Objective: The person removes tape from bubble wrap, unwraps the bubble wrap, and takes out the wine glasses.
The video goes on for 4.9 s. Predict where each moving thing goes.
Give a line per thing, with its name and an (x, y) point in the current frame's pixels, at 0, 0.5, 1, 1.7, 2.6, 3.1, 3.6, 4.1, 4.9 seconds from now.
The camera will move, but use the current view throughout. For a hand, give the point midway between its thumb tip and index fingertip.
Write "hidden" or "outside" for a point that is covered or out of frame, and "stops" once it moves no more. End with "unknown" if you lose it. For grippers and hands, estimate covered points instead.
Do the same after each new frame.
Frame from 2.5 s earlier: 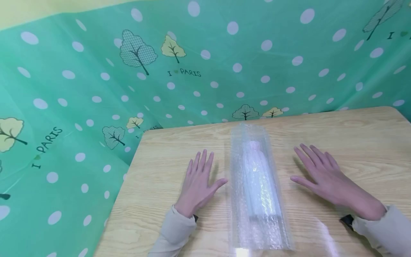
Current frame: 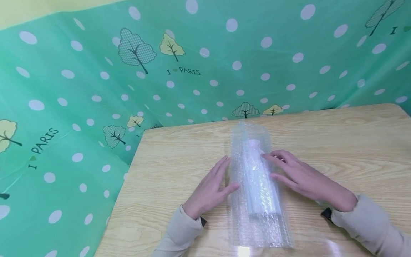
right hand: (266, 166) (264, 169) (265, 172) (266, 173) stops

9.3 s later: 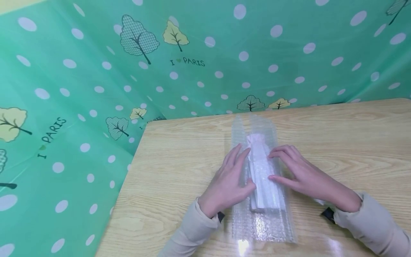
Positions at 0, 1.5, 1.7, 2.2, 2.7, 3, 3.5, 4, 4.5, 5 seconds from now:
left hand: (249, 165) (238, 164) (236, 165) (232, 165) (227, 165) (226, 165) (221, 166) (220, 167) (216, 169) (214, 170)
right hand: (268, 169) (273, 168) (273, 168) (276, 165) (276, 164) (277, 165) (280, 165) (287, 165) (290, 163) (289, 160)

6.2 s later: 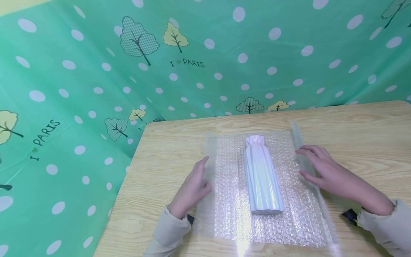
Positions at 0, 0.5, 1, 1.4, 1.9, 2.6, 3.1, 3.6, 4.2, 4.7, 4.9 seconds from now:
left hand: (206, 171) (203, 171) (201, 172) (201, 173) (199, 173) (196, 177) (196, 174) (203, 168) (205, 169) (218, 166) (223, 165)
right hand: (297, 163) (302, 163) (306, 162) (309, 162) (319, 161) (322, 164) (318, 157) (312, 152) (304, 152) (294, 152) (291, 153)

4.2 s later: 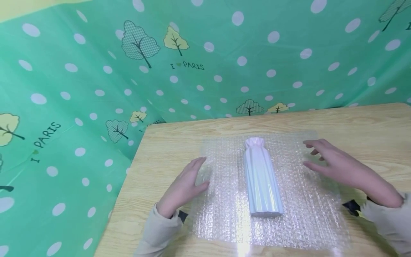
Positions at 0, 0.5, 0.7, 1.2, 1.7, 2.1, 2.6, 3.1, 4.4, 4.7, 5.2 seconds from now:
left hand: (205, 171) (218, 168) (222, 167) (230, 164) (238, 165) (245, 167) (250, 170) (252, 171) (251, 171) (251, 170) (249, 166)
right hand: (303, 153) (293, 154) (290, 154) (281, 153) (272, 151) (268, 155) (264, 158) (263, 157) (264, 156) (264, 155) (264, 151)

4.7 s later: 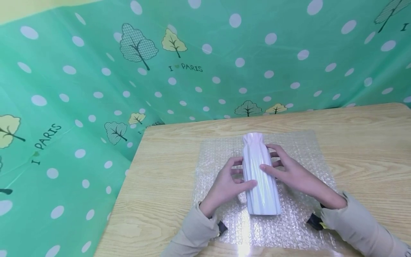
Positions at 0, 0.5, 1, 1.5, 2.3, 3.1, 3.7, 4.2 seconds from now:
white ribbed vase: (259, 175) (258, 171) (258, 168) (259, 166) (259, 162) (258, 159) stops
left hand: (250, 171) (248, 167) (247, 165) stops

